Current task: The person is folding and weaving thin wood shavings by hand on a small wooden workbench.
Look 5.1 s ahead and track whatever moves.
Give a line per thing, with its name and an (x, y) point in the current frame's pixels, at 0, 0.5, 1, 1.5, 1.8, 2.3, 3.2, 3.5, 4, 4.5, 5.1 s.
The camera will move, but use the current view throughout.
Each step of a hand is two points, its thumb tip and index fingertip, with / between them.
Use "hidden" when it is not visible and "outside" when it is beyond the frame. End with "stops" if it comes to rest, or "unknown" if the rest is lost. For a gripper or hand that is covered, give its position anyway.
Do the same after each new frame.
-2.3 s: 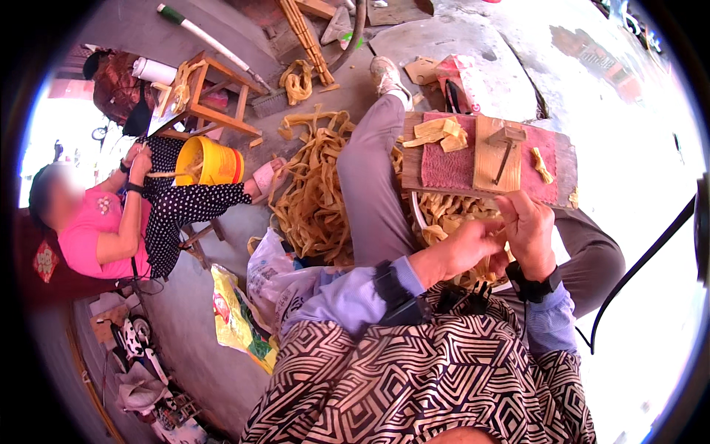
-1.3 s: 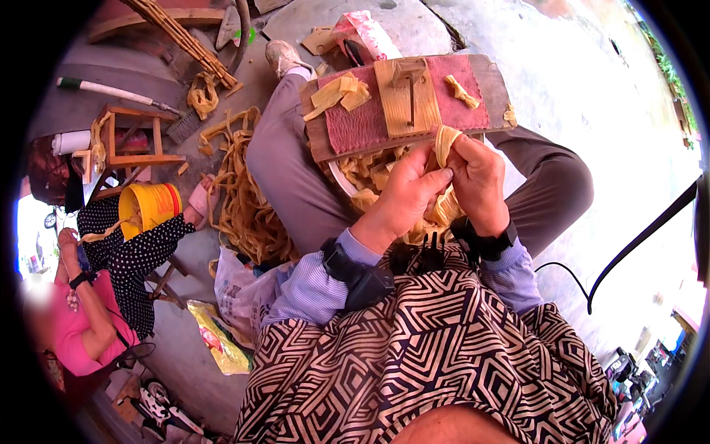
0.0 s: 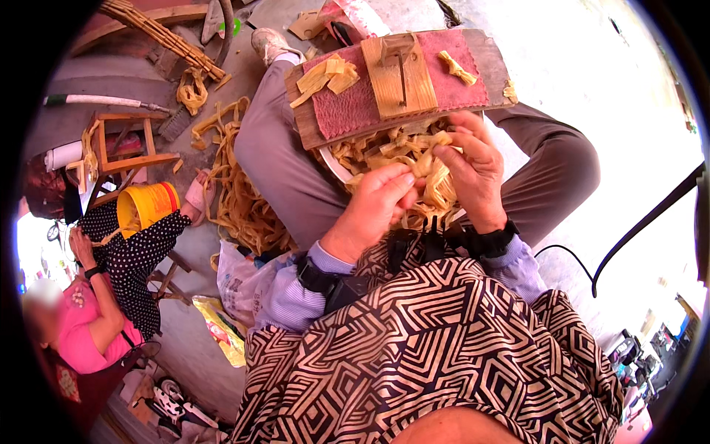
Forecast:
long pale yellow strip: (427, 159) (425, 146) (433, 171) (411, 154) (424, 157) (410, 90) (435, 161) (513, 211) (433, 142) (434, 130) (415, 153)
left hand: (410, 174)/(419, 182) (407, 152)/(393, 157) (423, 177)/(417, 187) (393, 156)/(393, 171) (416, 168)/(410, 183) (386, 95)/(390, 95) (425, 183)/(425, 188) (449, 173)/(465, 176) (414, 154)/(424, 133) (430, 137)/(425, 127) (391, 170)/(391, 168)
right hand: (435, 152)/(441, 135) (436, 156)/(429, 122) (452, 174)/(442, 163) (472, 152)/(463, 114) (441, 179)/(450, 161) (438, 87)/(434, 84) (436, 131)/(459, 139) (471, 228)/(456, 218) (427, 140)/(425, 145) (427, 148)/(423, 136) (434, 151)/(427, 123)

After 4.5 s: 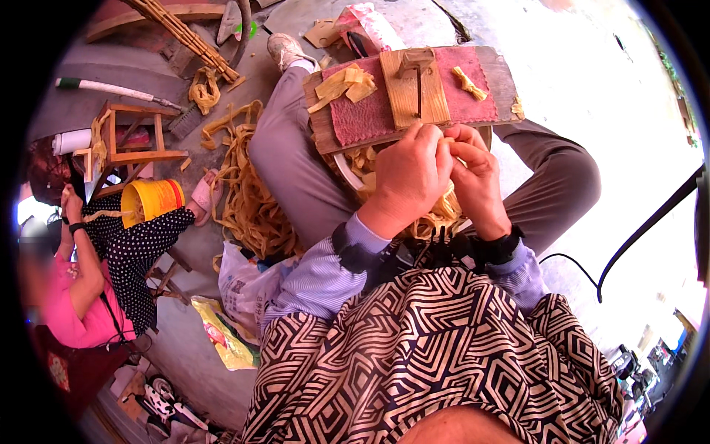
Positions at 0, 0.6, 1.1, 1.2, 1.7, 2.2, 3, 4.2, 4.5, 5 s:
long pale yellow strip: (447, 141) (428, 161) (434, 150) (424, 111) (395, 104) (460, 177) (439, 149) (428, 161) (428, 120) (389, 99)
left hand: (443, 147)/(439, 137) (405, 176)/(406, 174) (417, 151)/(416, 149) (404, 119)/(408, 117) (385, 107)/(380, 107) (451, 211)/(453, 200) (421, 159)/(428, 141) (415, 168)/(411, 165) (404, 125)/(400, 134) (382, 98)/(376, 96)
right hand: (440, 158)/(436, 146) (447, 160)/(442, 134) (456, 147)/(453, 137) (453, 113)/(450, 107) (443, 121)/(439, 109) (457, 171)/(467, 176) (433, 149)/(431, 158) (447, 165)/(453, 160) (459, 126)/(469, 131) (455, 109)/(465, 111)

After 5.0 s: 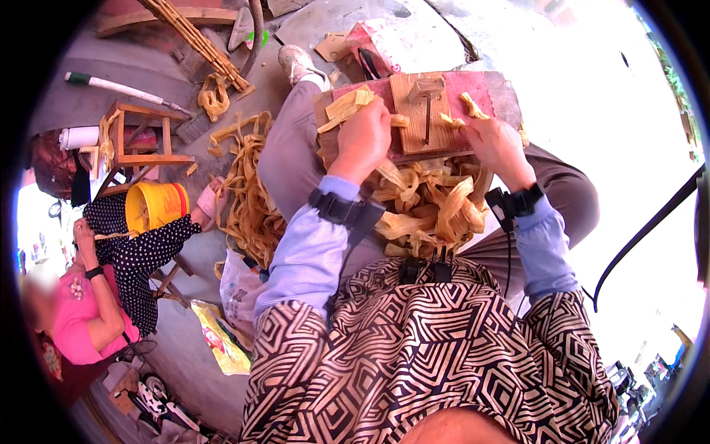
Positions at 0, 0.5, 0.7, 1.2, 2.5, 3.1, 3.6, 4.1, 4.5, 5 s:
long pale yellow strip: (399, 120) (459, 199) (457, 210) (450, 168) (430, 189) (442, 180) (410, 124) (441, 153) (416, 174) (458, 210)
left hand: (393, 119)/(387, 116) (448, 197)/(450, 200) (468, 257)/(475, 233) (447, 187)/(454, 168) (417, 200)/(412, 194) (427, 186)/(417, 196) (402, 122)/(402, 117) (451, 167)/(453, 158) (412, 179)/(417, 175) (455, 233)/(455, 236)
right hand: (463, 132)/(473, 134) (458, 149)/(472, 158) (470, 262)/(469, 260) (449, 167)/(448, 158) (446, 191)/(455, 188) (462, 186)/(462, 191) (450, 127)/(448, 123) (447, 185)/(453, 181) (453, 199)/(460, 195) (452, 190)/(464, 192)

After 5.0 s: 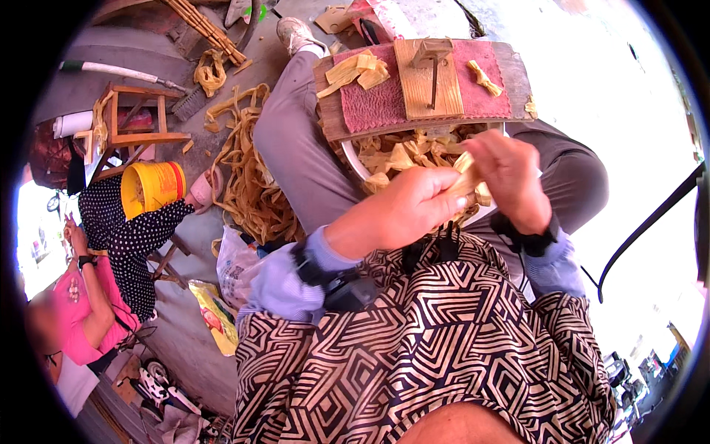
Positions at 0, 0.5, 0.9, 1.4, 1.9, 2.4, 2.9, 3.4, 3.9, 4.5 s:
long pale yellow strip: (466, 178) (499, 123) (449, 140) (459, 154) (450, 140) (439, 149) (444, 114) (413, 99) (488, 173) (480, 131)
left hand: (463, 201)/(463, 205) (497, 148)/(508, 135) (443, 157)/(447, 155) (446, 161)/(457, 138) (448, 145)/(446, 148) (434, 161)/(433, 155) (426, 116)/(429, 116) (404, 100)/(399, 97) (471, 210)/(476, 195) (477, 155)/(489, 131)
right hand: (460, 156)/(473, 159) (491, 123)/(482, 99) (451, 140)/(452, 128) (458, 149)/(442, 159) (453, 155)/(453, 147) (486, 119)/(483, 100) (472, 112)/(467, 112) (468, 110)/(464, 103) (486, 123)/(496, 132) (479, 137)/(470, 113)

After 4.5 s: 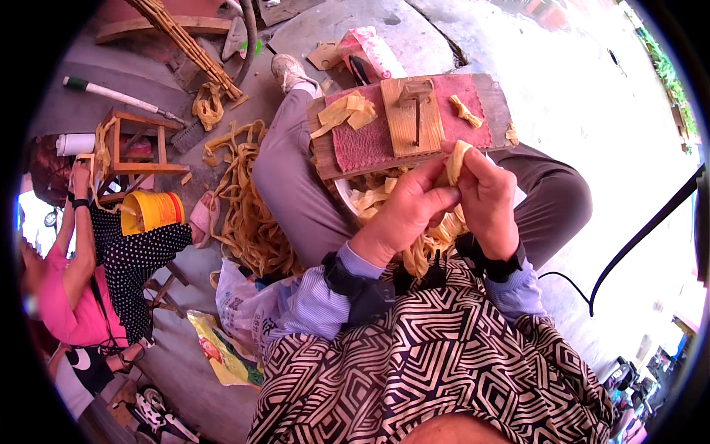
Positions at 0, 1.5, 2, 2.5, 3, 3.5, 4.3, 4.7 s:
long pale yellow strip: (457, 161) (435, 189) (433, 185) (421, 130) (398, 136) (417, 185) (394, 217) (419, 203)
left hand: (455, 183)/(466, 159) (419, 196)/(417, 191) (425, 185)/(413, 193) (401, 132)/(403, 132) (390, 138)/(391, 135) (407, 160)/(410, 169) (379, 221)/(385, 206) (419, 217)/(420, 181)
right hand: (457, 166)/(447, 145) (448, 186)/(442, 162) (436, 192)/(427, 175) (444, 128)/(440, 125) (445, 143)/(440, 134) (430, 179)/(431, 177) (389, 219)/(394, 227) (415, 202)/(406, 205)

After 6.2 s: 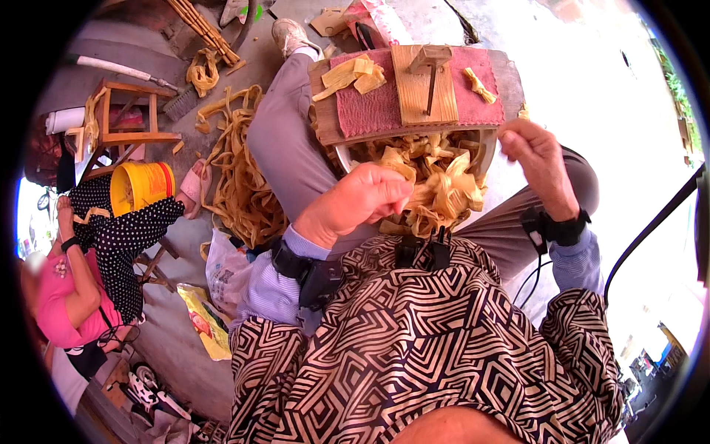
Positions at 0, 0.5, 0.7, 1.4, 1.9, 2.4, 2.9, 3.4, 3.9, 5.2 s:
long pale yellow strip: (424, 191) (438, 139) (433, 106) (454, 184) (479, 151) (452, 145) (451, 165) (454, 162) (436, 163) (410, 91)
left hand: (414, 191)/(400, 215) (421, 140)/(423, 150) (411, 106)/(416, 106) (443, 143)/(452, 157) (460, 147)/(472, 150) (447, 167)/(451, 165) (447, 177)/(460, 144) (445, 170)/(450, 182) (429, 171)/(425, 169) (401, 94)/(392, 95)
right hand: (491, 152)/(487, 153) (460, 146)/(461, 145) (460, 107)/(457, 103) (442, 119)/(455, 122) (470, 152)/(454, 145) (452, 145)/(464, 150) (454, 158)/(438, 154) (462, 148)/(465, 141) (446, 178)/(437, 149) (457, 101)/(454, 97)

